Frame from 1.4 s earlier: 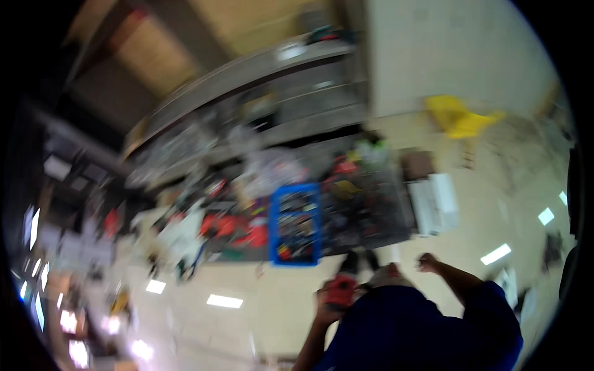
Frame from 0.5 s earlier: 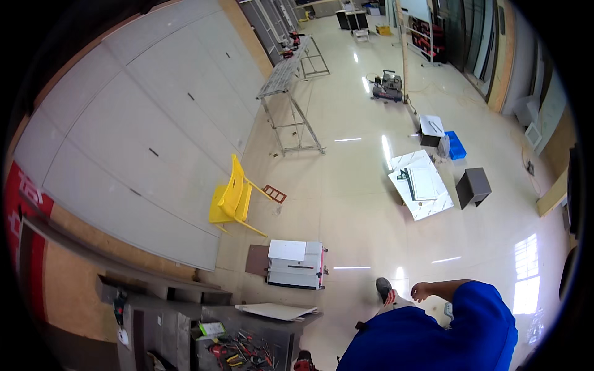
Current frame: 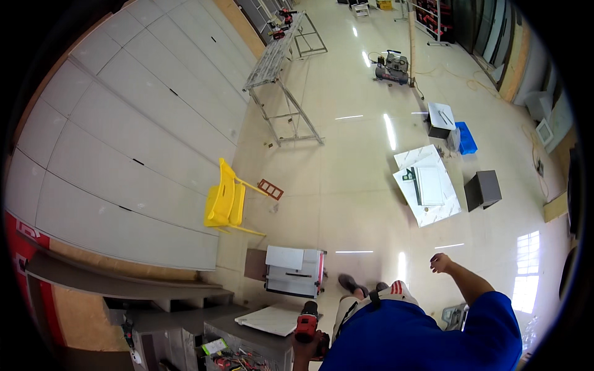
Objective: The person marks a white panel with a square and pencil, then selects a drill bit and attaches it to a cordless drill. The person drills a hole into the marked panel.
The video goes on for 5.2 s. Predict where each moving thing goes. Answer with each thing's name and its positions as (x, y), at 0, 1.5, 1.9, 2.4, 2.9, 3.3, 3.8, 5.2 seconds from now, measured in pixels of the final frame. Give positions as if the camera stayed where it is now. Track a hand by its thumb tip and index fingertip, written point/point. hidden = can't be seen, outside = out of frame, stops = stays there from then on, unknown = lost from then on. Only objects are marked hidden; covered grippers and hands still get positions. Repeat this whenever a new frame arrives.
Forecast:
red and black cordless drill: (307, 326) (327, 115) (299, 100) (278, 107) (261, 102) (258, 101) (264, 99) (269, 85)
metal twist drill bit: hidden (274, 60) (260, 52) (251, 58) (241, 72) (241, 74) (232, 52) (241, 73)
left hand: (318, 332)/(312, 329) (267, 55)/(275, 57) (259, 45)/(265, 51) (251, 52)/(255, 58) (240, 78)/(251, 74) (237, 74)/(248, 79) (231, 51)/(236, 53) (233, 78)/(238, 74)
right hand: (432, 264)/(430, 263) (313, 119)/(311, 105) (291, 101)/(291, 91) (273, 108)/(274, 97) (259, 102)/(260, 92) (257, 100)/(257, 91) (265, 101)/(264, 93) (265, 93)/(261, 88)

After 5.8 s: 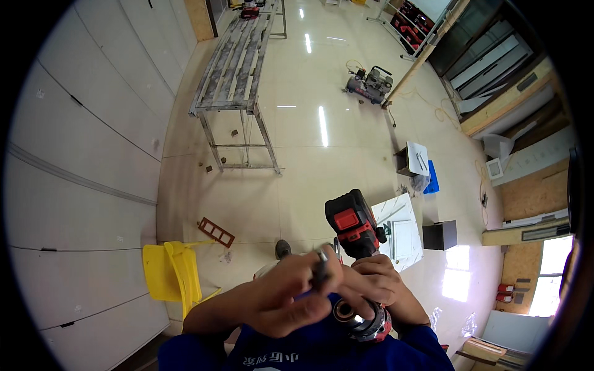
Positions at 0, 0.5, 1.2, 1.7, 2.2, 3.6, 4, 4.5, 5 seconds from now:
red and black cordless drill: (364, 283) (363, 288) (352, 292) (329, 262) (298, 285) (314, 264) (306, 253) (310, 258) (311, 245)
metal twist drill bit: (320, 270) (295, 266) (299, 217) (348, 103) (363, 181) (351, 191) (351, 196) (353, 201) (355, 195)
left hand: (307, 279)/(308, 280) (269, 263)/(312, 283) (324, 296)/(324, 235) (328, 264)/(326, 237) (332, 278)/(332, 265) (306, 250)/(301, 236) (290, 240)/(294, 226) (294, 245)/(298, 231) (293, 232)/(300, 218)
right hand: (353, 293)/(355, 288) (353, 294)/(354, 287) (349, 276)/(347, 259) (326, 258)/(350, 218) (343, 297)/(317, 245) (328, 253)/(321, 254) (324, 232)/(318, 250) (325, 238)/(317, 246) (326, 227)/(326, 242)

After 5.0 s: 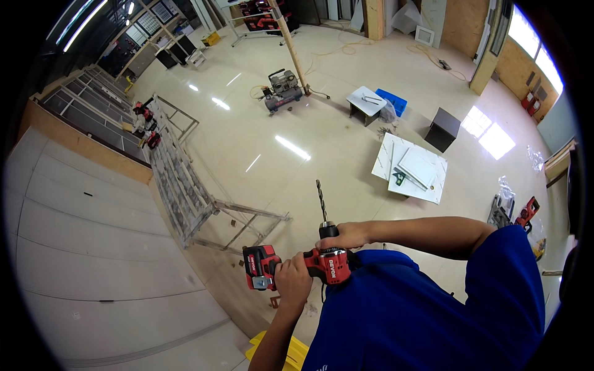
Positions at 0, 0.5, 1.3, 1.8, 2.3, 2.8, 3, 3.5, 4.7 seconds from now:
red and black cordless drill: (325, 264) (334, 261) (336, 269) (325, 286) (333, 299) (334, 303) (329, 307) (327, 307) (293, 266)
metal twist drill bit: (322, 200) (329, 200) (327, 198) (325, 207) (324, 218) (322, 223) (318, 225) (320, 226) (294, 248)
left hand: (307, 266)/(301, 254) (318, 269)/(312, 254) (324, 259)/(319, 251) (328, 271)/(323, 268) (315, 261)/(320, 255) (334, 274)/(328, 269) (334, 270)/(326, 266) (329, 269)/(320, 265) (306, 266)/(304, 265)
right hand: (319, 246)/(335, 251) (326, 239)/(343, 248) (331, 241)/(330, 243) (327, 196)/(321, 228) (323, 216)/(329, 250) (323, 219)/(330, 252) (323, 221)/(327, 255) (321, 222)/(326, 254) (429, 234)/(430, 237)

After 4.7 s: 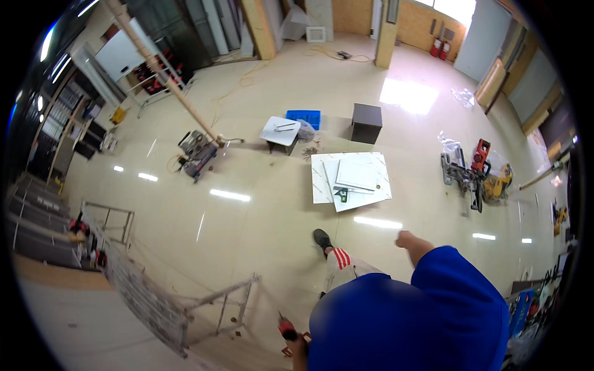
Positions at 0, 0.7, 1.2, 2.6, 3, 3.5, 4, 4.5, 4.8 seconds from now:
red and black cordless drill: (288, 330) (250, 226) (230, 148) (332, 178) (414, 139) (409, 164) (425, 170) (415, 128) (442, 128)
metal twist drill bit: (280, 314) (261, 197) (253, 119) hidden (429, 136) (409, 153) (404, 135) (399, 119) (429, 124)
left hand: (299, 325)/(296, 324) (257, 262)/(256, 265) (240, 149)/(241, 147) (337, 183)/(334, 184) (414, 148)/(415, 146) (416, 171)/(412, 174) (430, 169)/(431, 172) (424, 127)/(422, 131) (447, 125)/(448, 126)
right hand: (400, 238)/(403, 239) (320, 194)/(319, 196) (383, 237)/(382, 239) (395, 281)/(394, 280) (444, 266)/(438, 267) (490, 176)/(489, 177) (472, 135)/(471, 137) (428, 74)/(426, 76) (413, 67)/(411, 69)

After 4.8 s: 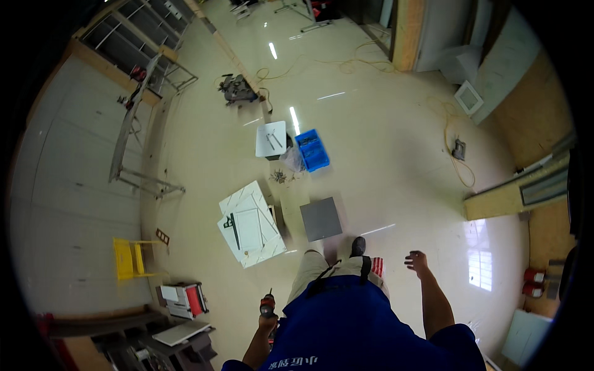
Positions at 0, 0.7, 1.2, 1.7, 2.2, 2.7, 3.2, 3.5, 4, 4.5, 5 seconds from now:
red and black cordless drill: (267, 307) (291, 320) (278, 292) (252, 296) (298, 319) (279, 297) (235, 329) (227, 303) (199, 273) (230, 269) (216, 273)
metal twist drill bit: (271, 290) (287, 302) (271, 276) (239, 284) (252, 284) (266, 284) (218, 313) (214, 288) (194, 254) (217, 259) (200, 261)
left hand: (277, 315)/(276, 317) (302, 322)/(300, 324) (284, 296)/(282, 296) (260, 293)/(258, 293) (304, 306)/(305, 308) (286, 289)/(285, 290) (240, 322)/(237, 322) (235, 300)/(232, 301) (205, 267)/(205, 267) (233, 260)/(232, 261) (220, 263)/(217, 264)
right hand: (411, 256)/(409, 254) (396, 224)/(395, 224) (374, 210)/(375, 210) (323, 176)/(325, 177) (280, 160)/(282, 161) (271, 158)/(273, 159) (252, 187)/(254, 188) (271, 189)/(274, 189) (269, 202)/(269, 202) (261, 230)/(251, 231) (263, 220)/(255, 229)

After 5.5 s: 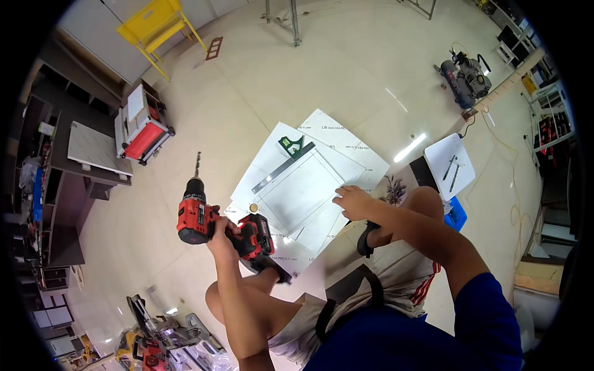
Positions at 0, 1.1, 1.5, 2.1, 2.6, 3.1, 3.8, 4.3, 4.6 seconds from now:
red and black cordless drill: (202, 221) (250, 231) (270, 248) (270, 255) (271, 256) (262, 272) (260, 303) stops
metal twist drill bit: (198, 164) (275, 209) (294, 226) (293, 229) (294, 230) (291, 237) (281, 269) stops
left hand: (224, 218)/(219, 208) (260, 250)/(260, 244) (280, 267)/(281, 259) (278, 272)/(279, 264) (277, 273)/(279, 265) (268, 283)/(271, 273) (269, 306)/(269, 298) (267, 311)/(267, 302) (268, 312)/(267, 304)
right hand: (346, 213)/(336, 201) (341, 210)/(334, 195) (333, 228)/(325, 215) (332, 229)/(329, 219) (332, 224)/(330, 215) (346, 165)/(336, 153) (347, 195)/(336, 163) unknown

